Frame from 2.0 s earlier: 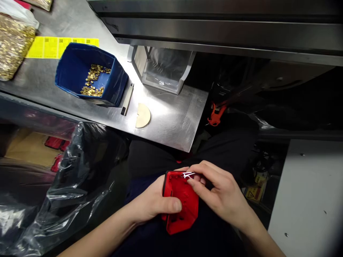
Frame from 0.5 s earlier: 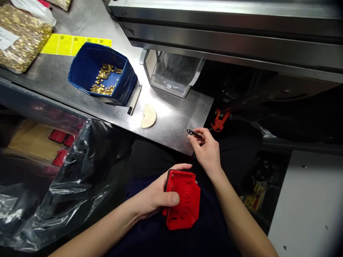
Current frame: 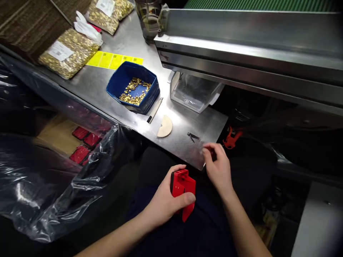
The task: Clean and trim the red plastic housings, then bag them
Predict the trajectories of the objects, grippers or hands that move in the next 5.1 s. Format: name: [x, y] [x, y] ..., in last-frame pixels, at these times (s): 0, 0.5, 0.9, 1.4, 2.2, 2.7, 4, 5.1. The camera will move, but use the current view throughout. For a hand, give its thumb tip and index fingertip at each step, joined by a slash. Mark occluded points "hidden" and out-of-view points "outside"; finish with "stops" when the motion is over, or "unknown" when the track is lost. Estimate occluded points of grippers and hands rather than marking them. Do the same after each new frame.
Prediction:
red plastic housing with black rim: [183, 191] [184, 186] [182, 191] [179, 192] [156, 191] [154, 190] [164, 200] [163, 203]
cream half-round pad: [165, 127] [165, 127] [165, 127] [165, 127] [165, 128] [180, 142] [188, 181] [188, 192]
left hand: [194, 193]/[186, 169] [173, 156]/[192, 156] [169, 157]/[193, 160] [173, 157]/[191, 167] [152, 176]/[163, 168] [151, 167]/[164, 167] [159, 173]/[175, 176] [157, 176]/[173, 177]
right hand: [202, 152]/[201, 150] [182, 213]/[178, 201] [186, 210]/[176, 206] [189, 221]/[181, 215] [163, 133]/[173, 131] [177, 143]/[177, 138] [186, 183]/[177, 181] [180, 188]/[181, 200]

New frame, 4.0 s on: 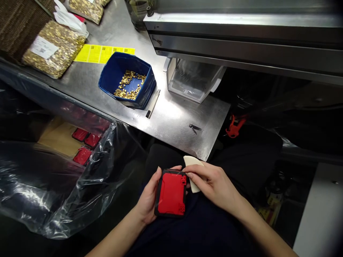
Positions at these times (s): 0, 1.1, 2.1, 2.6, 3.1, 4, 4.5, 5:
cream half-round pad: [193, 172] [193, 183] [193, 198] [184, 207] [186, 208] [178, 206] [185, 196] [184, 193]
left hand: [163, 167]/[180, 168] [161, 170]/[177, 170] [165, 167]/[181, 168] [171, 171]/[183, 172] [172, 171]/[183, 174] [172, 168]/[184, 175] [171, 167]/[182, 172] [170, 165]/[182, 171]
right hand: [191, 175]/[182, 173] [186, 179]/[187, 191] [200, 207]/[197, 206] [189, 212]/[191, 211] [186, 215]/[185, 210] [186, 209]/[189, 207] [188, 200]/[191, 200] [190, 199]/[194, 201]

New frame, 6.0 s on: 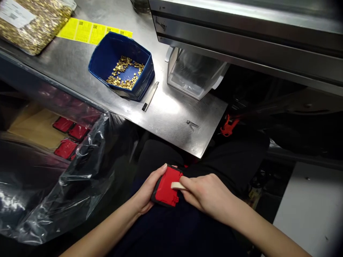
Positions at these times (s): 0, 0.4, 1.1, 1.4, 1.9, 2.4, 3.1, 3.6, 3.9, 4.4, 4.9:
red plastic housing with black rim: [167, 186] [165, 185] [166, 186] [165, 185] [165, 186] [164, 185] [166, 185] [160, 180] [158, 179] [145, 175] [157, 175]
cream half-round pad: [178, 186] [176, 183] [176, 192] [174, 191] [177, 196] [175, 180] [177, 180] [172, 137] [170, 116] stops
orange air blow gun: [229, 126] [229, 126] [229, 126] [229, 126] [229, 126] [229, 126] [229, 126] [229, 126] [229, 126] [227, 128] [199, 173]
left hand: [166, 164]/[176, 168] [164, 164]/[175, 168] [162, 163]/[175, 168] [163, 163]/[175, 167] [163, 164]/[176, 168] [163, 164]/[174, 167] [162, 162]/[173, 166] [152, 160]/[169, 161] [149, 160]/[166, 157] [134, 159]/[149, 153] [149, 163]/[154, 153]
right hand: [183, 191]/[184, 191] [181, 191]/[184, 192] [182, 195]/[183, 197] [182, 195]/[183, 196] [181, 194]/[183, 195] [179, 189]/[180, 190] [176, 182]/[178, 183] unknown

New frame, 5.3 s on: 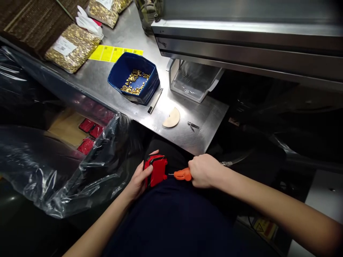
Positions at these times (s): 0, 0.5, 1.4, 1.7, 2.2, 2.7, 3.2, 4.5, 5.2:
red plastic housing with black rim: [156, 171] [167, 168] [188, 142] [189, 142] [194, 143] stops
orange air blow gun: [184, 174] [206, 166] [225, 129] [225, 130] [235, 126] stops
small clear plastic bag: hidden hidden hidden hidden hidden hidden [204, 110] [220, 135] [219, 137]
left hand: [153, 165]/[156, 152] [169, 181]/[174, 150] [188, 136]/[185, 130] [186, 134]/[183, 129] [192, 93]/[187, 98] [201, 64]/[195, 66] [199, 105]/[193, 111] [218, 136]/[209, 139] [222, 139]/[212, 135]
right hand: [194, 179]/[196, 175] [223, 172]/[225, 173] [228, 127]/[224, 119] [232, 127]/[224, 120] [268, 146]/[262, 145] [270, 143]/[263, 143] [210, 119]/[204, 114] [220, 137]/[220, 144] [220, 138]/[222, 143]

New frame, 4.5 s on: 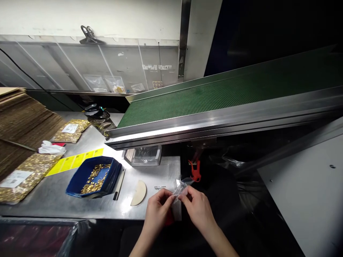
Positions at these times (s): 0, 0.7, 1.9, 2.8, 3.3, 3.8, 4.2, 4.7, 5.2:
red plastic housing with black rim: [168, 213] [168, 213] [168, 213] [172, 237] [174, 220] [175, 208] [177, 207] [174, 213] [172, 217]
small clear plastic bag: [179, 193] [176, 196] hidden [162, 210] [166, 205] [172, 201] [173, 203] [172, 208] [168, 210]
right hand: [180, 194]/[183, 200] [178, 196]/[182, 199] [165, 231]/[165, 237] [180, 246]/[180, 246] [177, 237]/[176, 228] [180, 225]/[179, 223] [183, 220]/[180, 218] [182, 230]/[179, 229] [176, 214]/[180, 215]

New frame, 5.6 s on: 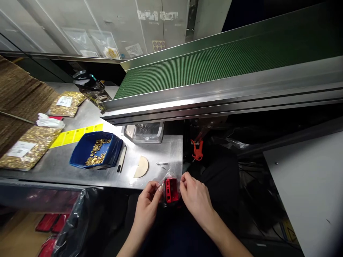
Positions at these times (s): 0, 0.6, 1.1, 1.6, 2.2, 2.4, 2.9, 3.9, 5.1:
red plastic housing with black rim: [171, 191] [169, 190] [168, 188] [170, 191] [172, 194] [174, 192] [173, 194] [156, 194] [158, 199]
small clear plastic bag: [170, 186] [166, 189] [168, 184] [166, 179] [171, 186] [174, 185] [171, 186] [155, 196] [153, 199]
left hand: [163, 187]/[162, 190] [154, 188]/[153, 189] [172, 199]/[175, 188] [171, 190]/[173, 189] [167, 191]/[168, 183] [171, 190]/[173, 189] [161, 186]/[165, 191] [162, 203]/[145, 179] [144, 177]/[149, 175]
right hand: [184, 182]/[183, 185] [181, 186]/[182, 191] [168, 187]/[169, 190] [173, 204]/[163, 183] [174, 187]/[172, 190] [176, 189]/[173, 180] [177, 193]/[168, 196] [170, 194]/[170, 196] [168, 212]/[163, 216]

